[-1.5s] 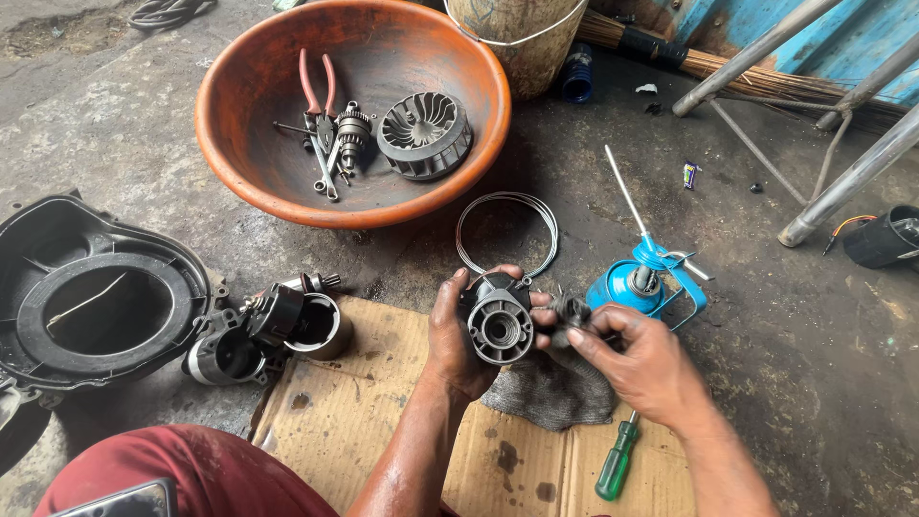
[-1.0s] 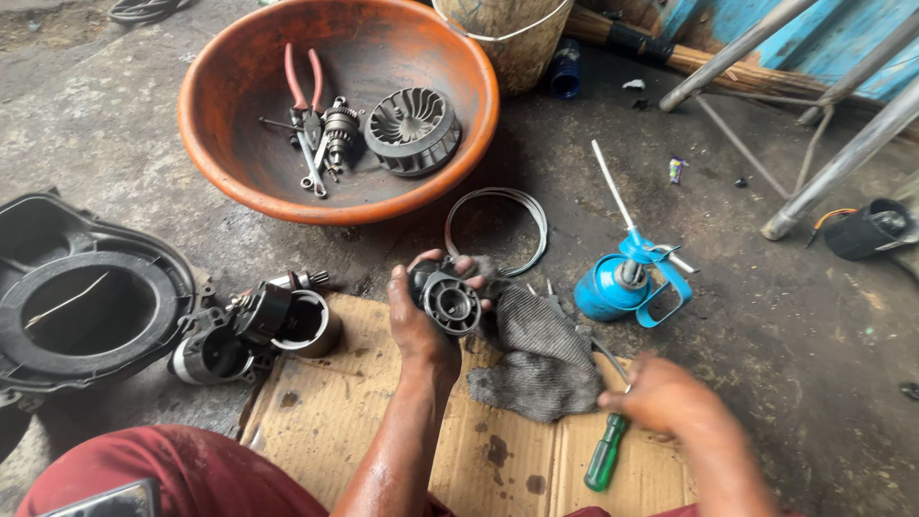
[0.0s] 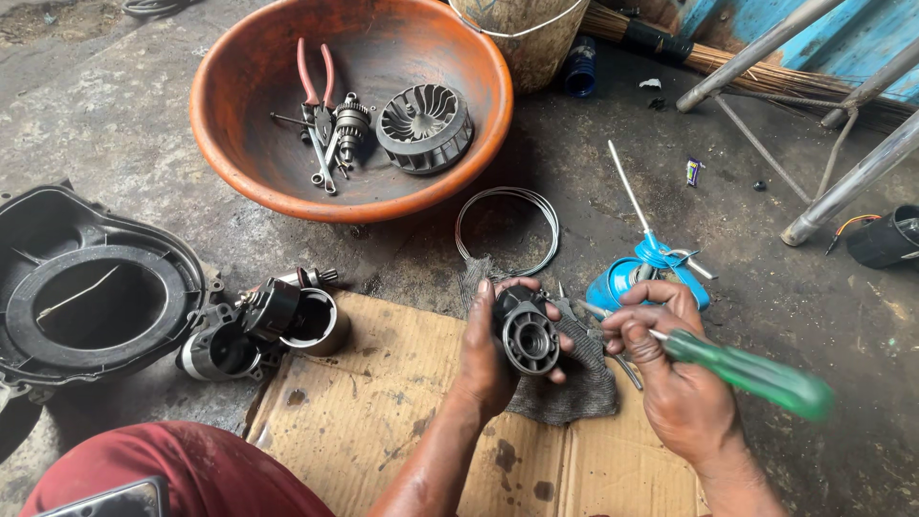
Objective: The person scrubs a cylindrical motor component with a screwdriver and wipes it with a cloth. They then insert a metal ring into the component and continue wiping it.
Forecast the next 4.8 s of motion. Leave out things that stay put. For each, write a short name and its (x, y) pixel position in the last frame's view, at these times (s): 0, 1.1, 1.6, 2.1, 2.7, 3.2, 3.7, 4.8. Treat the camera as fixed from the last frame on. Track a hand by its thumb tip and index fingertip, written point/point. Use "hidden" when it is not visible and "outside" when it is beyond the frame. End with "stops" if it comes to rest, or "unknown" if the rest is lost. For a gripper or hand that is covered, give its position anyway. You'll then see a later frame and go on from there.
round metal motor housing: (527, 335) (536, 346) (537, 355) (528, 347) (523, 335) (527, 346) (523, 345) (532, 337)
green-handled screwdriver: (704, 356) (672, 305) (670, 301) (667, 307) (678, 331) (621, 374) (658, 356) (605, 344)
left hand: (479, 280)/(536, 286) (496, 293)/(546, 290) (515, 294)/(568, 297) (497, 287)/(552, 282) (482, 289)/(541, 271) (477, 290)/(545, 285) (490, 293)/(550, 288) (498, 292)/(543, 289)
right hand: (630, 328)/(607, 328) (618, 314)/(630, 310) (619, 314)/(621, 312) (594, 317)/(609, 314) (605, 322)/(622, 318) (571, 340)/(578, 328) (590, 345)/(603, 340) (564, 337)/(572, 334)

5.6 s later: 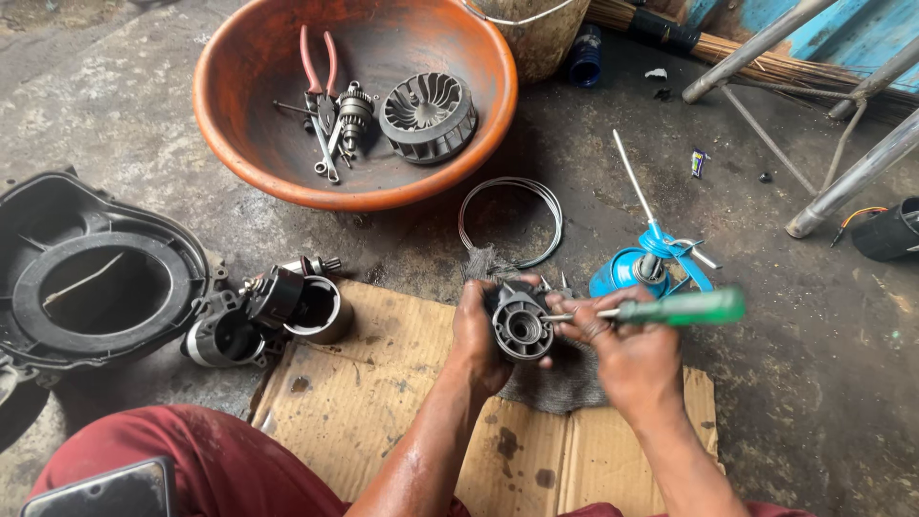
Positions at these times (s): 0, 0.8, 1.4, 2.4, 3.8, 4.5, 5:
round metal motor housing: (520, 323) (522, 319) (491, 308) (514, 332) (532, 330) (537, 336) (515, 318)
green-handled screwdriver: (649, 312) (652, 325) (707, 306) (711, 315) (602, 349) (616, 335) (612, 315)
left hand: (492, 281)/(541, 277) (478, 272)/(536, 264) (444, 255)/(503, 255) (487, 296)/(529, 290) (500, 287)/(537, 284) (508, 290)/(545, 292) (490, 278)/(522, 267)
right hand: (581, 306)/(592, 306) (580, 313)/(592, 315) (634, 299)/(644, 302) (644, 302)/(652, 299) (545, 336)/(559, 331) (554, 326)/(563, 321) (554, 318)/(564, 315)

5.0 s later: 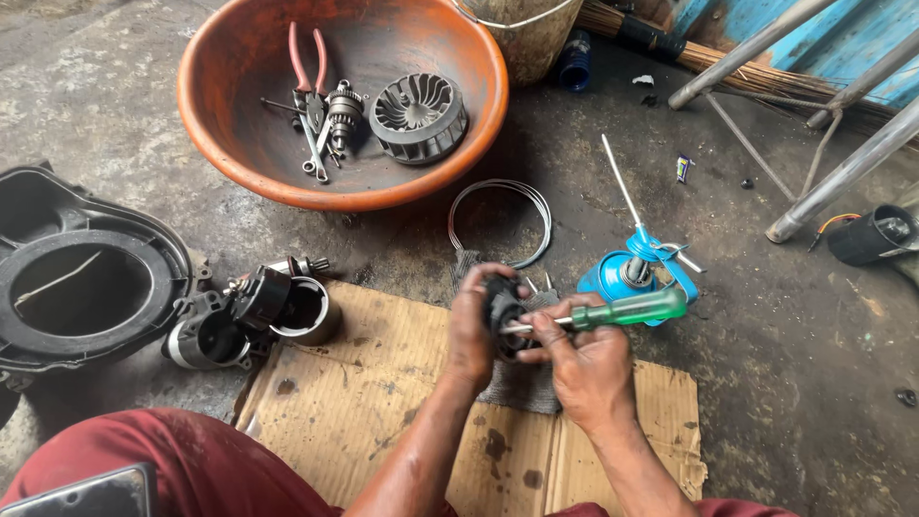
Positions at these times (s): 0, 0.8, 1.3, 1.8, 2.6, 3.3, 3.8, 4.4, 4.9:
round metal motor housing: (504, 319) (508, 319) (521, 316) (529, 338) (515, 335) (520, 349) (521, 339) (534, 339) (534, 342)
green-handled screwdriver: (600, 316) (697, 295) (590, 368) (654, 296) (653, 317) (590, 328) (659, 318) (615, 328) (625, 321)
left hand: (480, 279)/(511, 268) (473, 278)/(518, 264) (476, 272)/(519, 268) (500, 285)/(545, 284) (484, 279)/(541, 277) (466, 305)/(514, 303) (477, 294)/(522, 295) (503, 300)/(533, 289) (508, 302)/(539, 289)
right hand: (543, 319)/(553, 316) (630, 296)/(643, 287) (560, 339)/(553, 324) (594, 310)/(600, 306) (592, 313)/(599, 310) (563, 338)/(572, 338) (600, 315)/(611, 313) (568, 327)/(579, 326) (575, 324)/(590, 325)

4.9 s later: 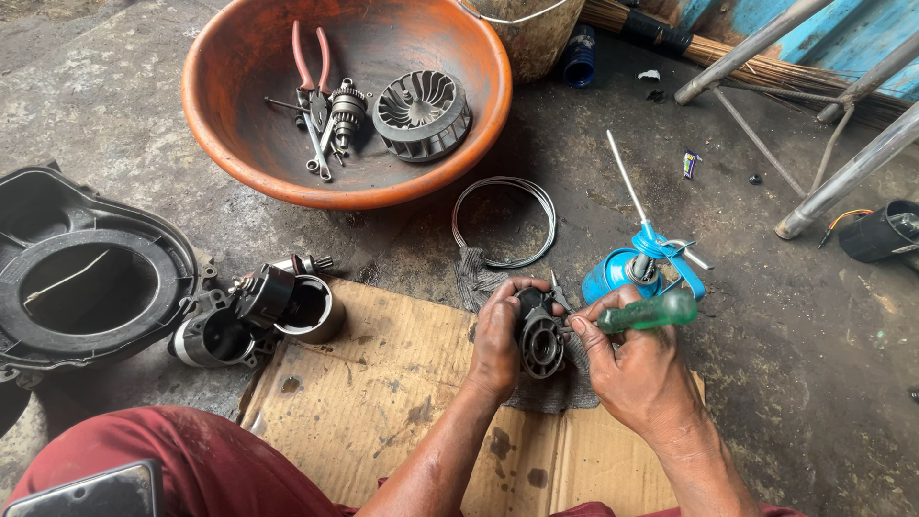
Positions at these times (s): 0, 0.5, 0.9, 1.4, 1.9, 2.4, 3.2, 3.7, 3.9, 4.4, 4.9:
round metal motor housing: (538, 339) (522, 322) (522, 317) (531, 316) (526, 328) (528, 321) (522, 320) (519, 326) (490, 307) (530, 345) (512, 325)
green-handled screwdriver: (630, 317) (663, 336) (648, 339) (587, 368) (667, 300) (660, 343) (611, 373) (656, 306) (699, 302) (638, 314) (683, 311)
left hand: (512, 299)/(543, 286) (468, 279)/(514, 271) (481, 280)/(511, 266) (499, 287)/(525, 265) (488, 281)/(535, 267) (494, 274)/(541, 262) (491, 278)/(535, 264) (484, 280)/(542, 265) (449, 269)/(498, 250) (484, 308)/(521, 306) (474, 293)/(513, 282)
right hand: (579, 321)/(594, 322) (597, 311)/(611, 310) (583, 319)/(601, 320) (556, 336)/(565, 332) (614, 300)/(621, 298) (585, 327)/(605, 319) (565, 340)/(567, 332) (623, 307)/(621, 310) (640, 300)/(643, 305) (590, 320)/(595, 320) (626, 309)/(635, 301)

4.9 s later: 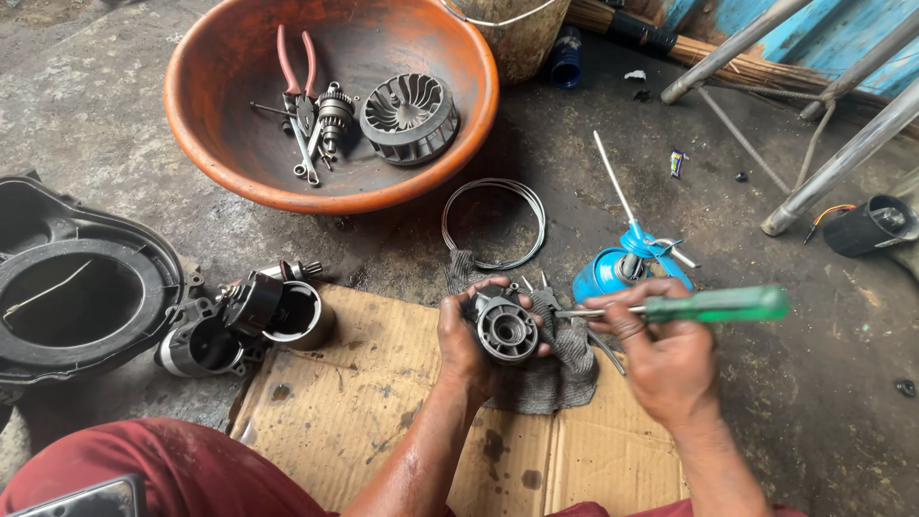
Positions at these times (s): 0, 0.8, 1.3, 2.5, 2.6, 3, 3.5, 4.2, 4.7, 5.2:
round metal motor housing: (504, 326) (508, 329) (520, 332) (513, 345) (502, 335) (516, 345) (514, 336) (504, 332) (514, 339) (495, 331)
green-handled screwdriver: (672, 309) (630, 326) (643, 329) (628, 304) (637, 302) (592, 320) (613, 322) (575, 363) (576, 342) (640, 288)
left hand: (465, 294)/(504, 282) (476, 292)/(524, 280) (488, 291)/(534, 281) (496, 293)/(545, 293) (477, 282)/(530, 279) (476, 291)/(524, 294) (476, 291)/(521, 287) (479, 285)/(524, 287) (490, 285)/(523, 284) (470, 277)/(521, 272)
right hand: (616, 308)/(624, 300) (564, 316)/(566, 313) (581, 326)/(591, 319) (586, 322)/(585, 318) (607, 317)/(604, 312) (565, 332)/(572, 329) (560, 324)/(565, 320) (547, 341)/(534, 344) (541, 334)/(540, 329) (604, 302)/(604, 302)

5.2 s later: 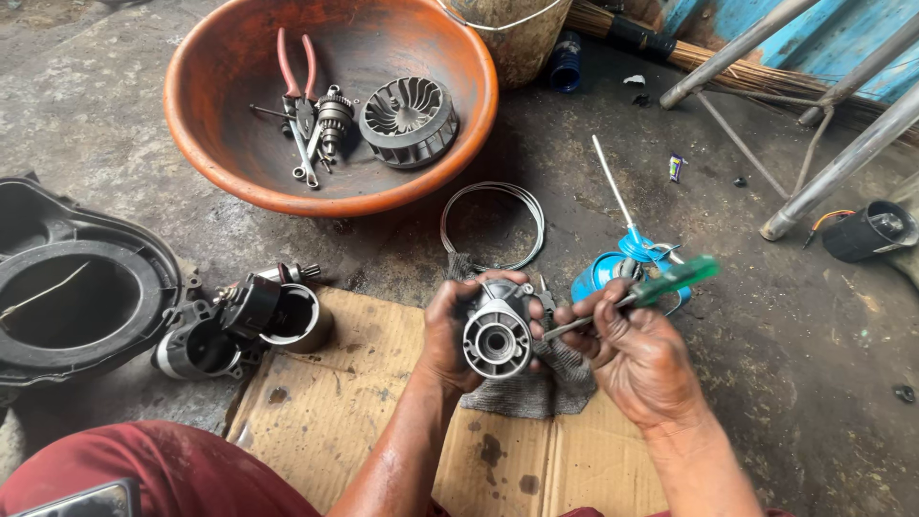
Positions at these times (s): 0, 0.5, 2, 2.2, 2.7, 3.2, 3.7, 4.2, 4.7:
round metal motor housing: (497, 335) (506, 341) (501, 316) (491, 309) (499, 307) (487, 305) (487, 306) (475, 306) (445, 313)
green-handled screwdriver: (642, 293) (577, 318) (658, 305) (648, 339) (612, 334) (580, 367) (581, 373) (633, 331) (534, 337)
left hand: (473, 281)/(524, 276) (470, 304)/(508, 299) (454, 272)/(496, 257) (440, 272)/(482, 257) (462, 274)/(491, 254) (447, 271)/(480, 255) (442, 272)/(483, 254) (431, 274)/(472, 247) (394, 290)/(427, 269)
right hand: (606, 307)/(606, 307) (554, 330)/(560, 327) (592, 308)/(597, 311) (575, 330)/(586, 328) (547, 325)/(557, 326) (528, 349)/(528, 343) (536, 344)/(538, 339) (593, 329)/(595, 330) (557, 370)/(568, 357)

